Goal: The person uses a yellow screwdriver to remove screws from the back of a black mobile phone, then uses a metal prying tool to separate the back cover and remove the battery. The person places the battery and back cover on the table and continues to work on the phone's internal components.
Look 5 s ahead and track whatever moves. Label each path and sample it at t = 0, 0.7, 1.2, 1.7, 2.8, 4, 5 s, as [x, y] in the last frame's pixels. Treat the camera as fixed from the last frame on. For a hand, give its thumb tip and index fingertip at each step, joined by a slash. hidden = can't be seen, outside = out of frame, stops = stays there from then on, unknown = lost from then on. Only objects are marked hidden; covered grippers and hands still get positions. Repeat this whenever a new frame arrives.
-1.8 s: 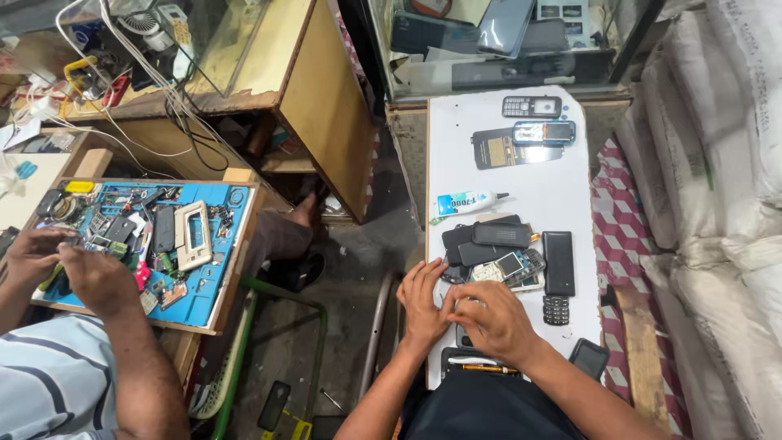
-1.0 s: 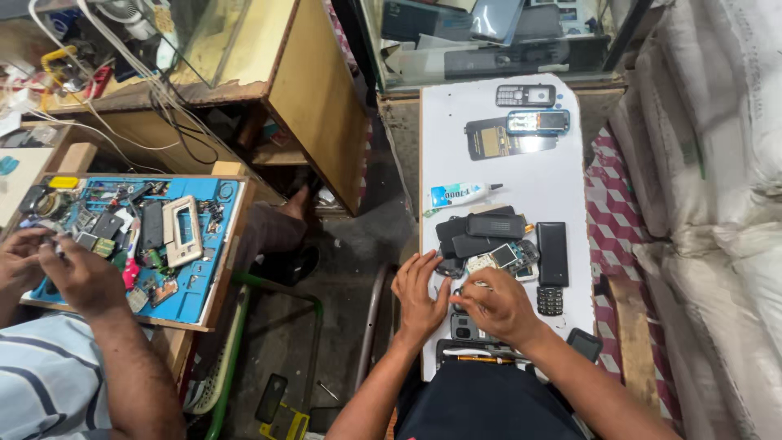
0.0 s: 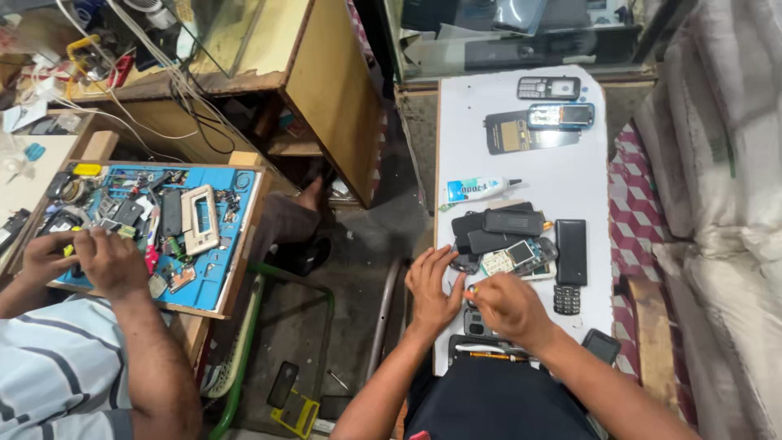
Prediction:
yellow and black screwdriver: hidden [486, 283] [510, 283] [534, 282] [553, 297] [527, 296] [534, 296]
left hand: [463, 279]/[455, 256] [468, 278]/[459, 255] [466, 277]/[459, 254] [503, 304]/[500, 295] [483, 306]/[479, 295] [483, 291]/[490, 284] [486, 295]/[492, 289]
right hand: [477, 302]/[480, 295] [486, 297]/[497, 287] [474, 303]/[464, 300] [519, 290]/[554, 274] [541, 301]/[585, 291] [514, 293]/[553, 295] [524, 293]/[564, 296]

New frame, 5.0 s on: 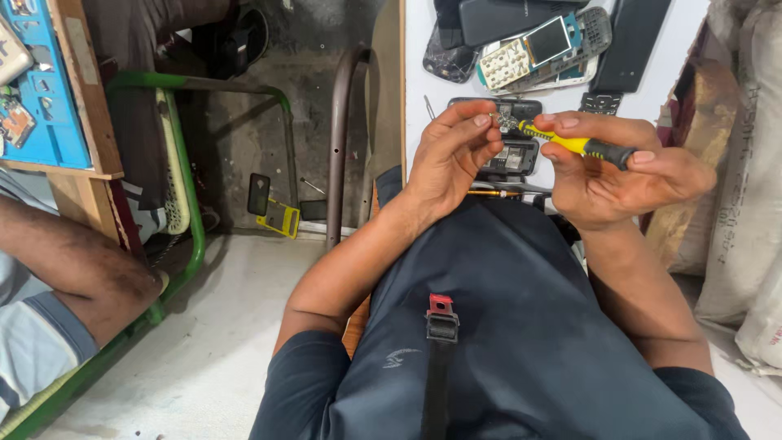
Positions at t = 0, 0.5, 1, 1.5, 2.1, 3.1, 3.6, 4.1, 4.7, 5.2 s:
yellow and black screwdriver: [572, 143] [578, 141] [576, 142] [574, 152] [577, 147] [598, 134] [587, 148] [581, 151] [561, 155] [549, 162]
left hand: [479, 119]/[490, 107] [481, 121]/[493, 112] [486, 123]/[494, 116] [489, 127]/[498, 121] [490, 127]/[500, 116] [462, 130]/[451, 94] stops
right hand: [552, 134]/[634, 149] [560, 135]/[645, 149] [561, 137]/[645, 149] [556, 138]/[636, 158] [565, 134]/[642, 151] [576, 134]/[650, 142] [566, 144]/[634, 153] [561, 147]/[624, 158] [546, 157]/[598, 166] [526, 163]/[579, 174]

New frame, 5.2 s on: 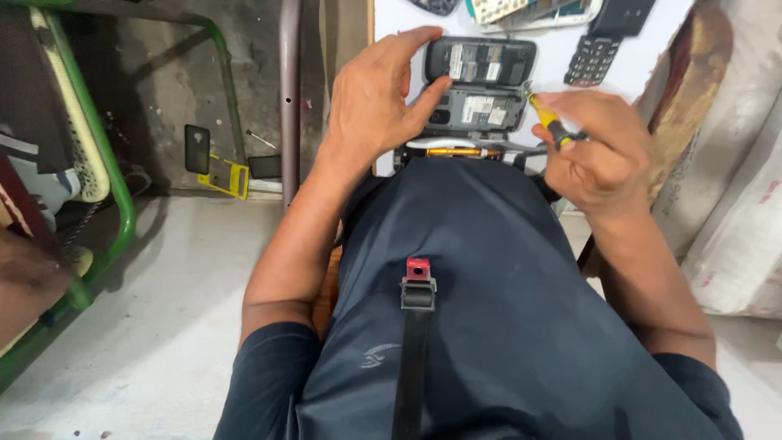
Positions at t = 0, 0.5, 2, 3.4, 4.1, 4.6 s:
yellow and black screwdriver: [549, 120] [564, 118] [550, 116] [526, 98] [497, 103] [485, 95]
left hand: [442, 79]/[434, 24] [397, 62]/[413, 19] [457, 97]/[475, 67] [392, 92]/[406, 50] [394, 85]/[409, 58] [393, 94]/[414, 38]
right hand: [520, 120]/[584, 135] [531, 105]/[593, 127] [532, 104]/[614, 119] [506, 101]/[570, 111] [481, 110]/[531, 122] [473, 102]/[517, 113]

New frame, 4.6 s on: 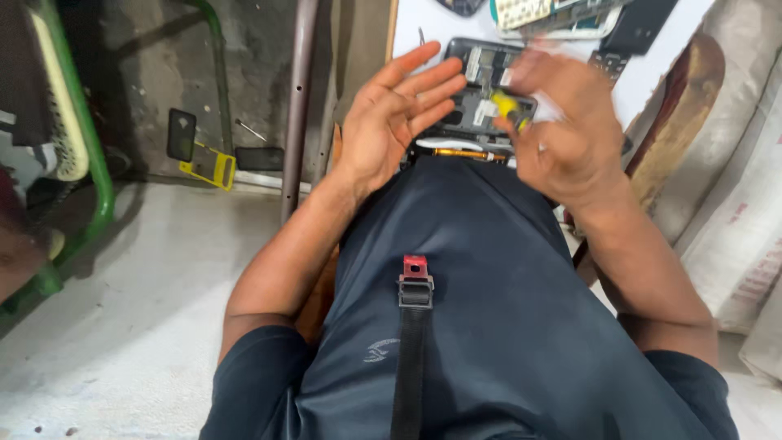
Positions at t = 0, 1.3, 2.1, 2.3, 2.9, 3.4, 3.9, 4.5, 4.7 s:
yellow and black screwdriver: [506, 106] [506, 105] [501, 116] [513, 121] [576, 116] [579, 112] [587, 108] [583, 104] [579, 106]
left hand: [409, 98]/[433, 45] [443, 94]/[449, 72] [462, 97]/[469, 74] [468, 88]/[465, 56] [486, 93]/[474, 31] [486, 92]/[477, 34] [486, 91]/[481, 35] [485, 92]/[487, 42] [491, 97]/[493, 42]
right hand: [491, 112]/[538, 126] [505, 128]/[537, 123] [499, 138]/[513, 134] [512, 132]/[538, 137] [552, 115]/[653, 129] [551, 115]/[652, 123] [558, 114]/[659, 116] [555, 113]/[656, 111] [552, 115]/[648, 114]

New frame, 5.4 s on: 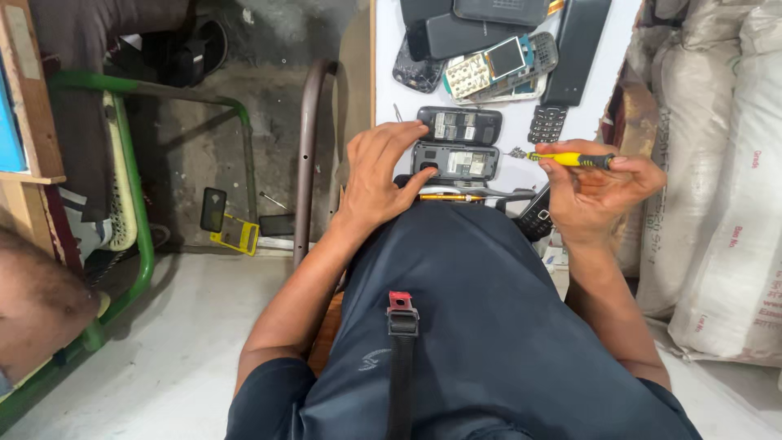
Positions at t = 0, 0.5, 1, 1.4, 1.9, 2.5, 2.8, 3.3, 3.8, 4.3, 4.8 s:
yellow and black screwdriver: [566, 159] [536, 152] [536, 148] [582, 100] [517, 148] [548, 157] stops
blue phone circuit board with screen and white keypad: [487, 66] [487, 66] [487, 66] [487, 66] [467, 59] [403, 192] [390, 185] [399, 140] [437, 144] [456, 133] [470, 143]
white-handled cleaning brush: [470, 191] [470, 191] [470, 191] [470, 191] [470, 191] [470, 191] [470, 191] [527, 188] [531, 231] [544, 181] [529, 187]
left hand: [433, 171]/[422, 127] [442, 172]/[431, 133] [444, 120]/[448, 103] [457, 120]/[450, 81] [461, 74]/[453, 52] [413, 178]/[395, 174] [420, 176]/[391, 144] [362, 114]/[397, 74] [417, 107]/[447, 84] [423, 88]/[465, 74] [442, 90]/[499, 78]
right hand: [546, 157]/[609, 159] [517, 154]/[581, 151] [518, 148]/[580, 147] [552, 103]/[614, 88] [486, 151]/[485, 116] [618, 17]/[636, 1] [534, 183]/[538, 173] [510, 194]/[515, 182] [539, 181]/[533, 166] [515, 174]/[496, 145] [529, 158]/[504, 152]

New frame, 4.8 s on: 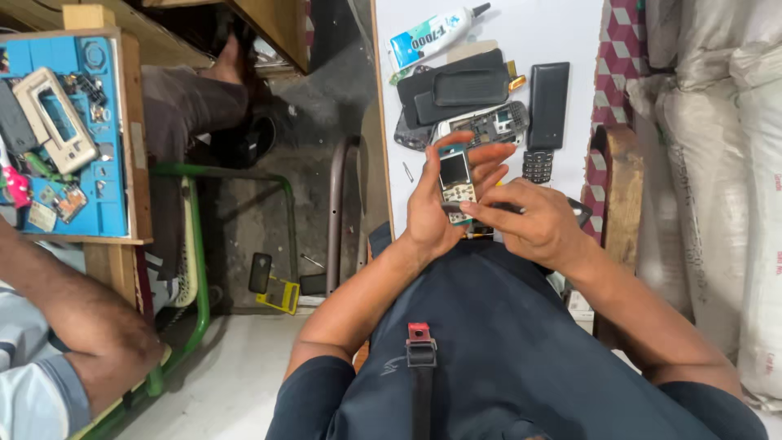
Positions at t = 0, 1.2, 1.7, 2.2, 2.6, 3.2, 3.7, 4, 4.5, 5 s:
blue phone circuit board with screen and white keypad: [457, 183] [455, 198] [445, 181] [450, 177] [467, 201] [478, 195] [468, 209] [443, 179] [420, 168] [431, 172]
white-handled cleaning brush: [501, 211] [503, 207] [499, 222] [517, 176] [544, 189] [547, 184] [532, 219] [501, 202] [499, 182] [501, 176]
left hand: [424, 145]/[470, 131] [417, 147]/[464, 144] [396, 148]/[431, 143] [422, 146]/[433, 119] [446, 156]/[482, 141] [450, 166]/[481, 156] [480, 213]/[481, 172] [430, 169]/[430, 132] [363, 145]/[406, 131] [377, 143]/[423, 147]
right hand: [509, 191]/[484, 187] [504, 198]/[474, 189] [484, 213]/[481, 198] [494, 184]/[488, 163] [504, 193]/[484, 189] [508, 199]/[491, 198] [525, 217]/[521, 203] [516, 209]/[494, 197] [506, 201]/[468, 182] [504, 194]/[473, 179]

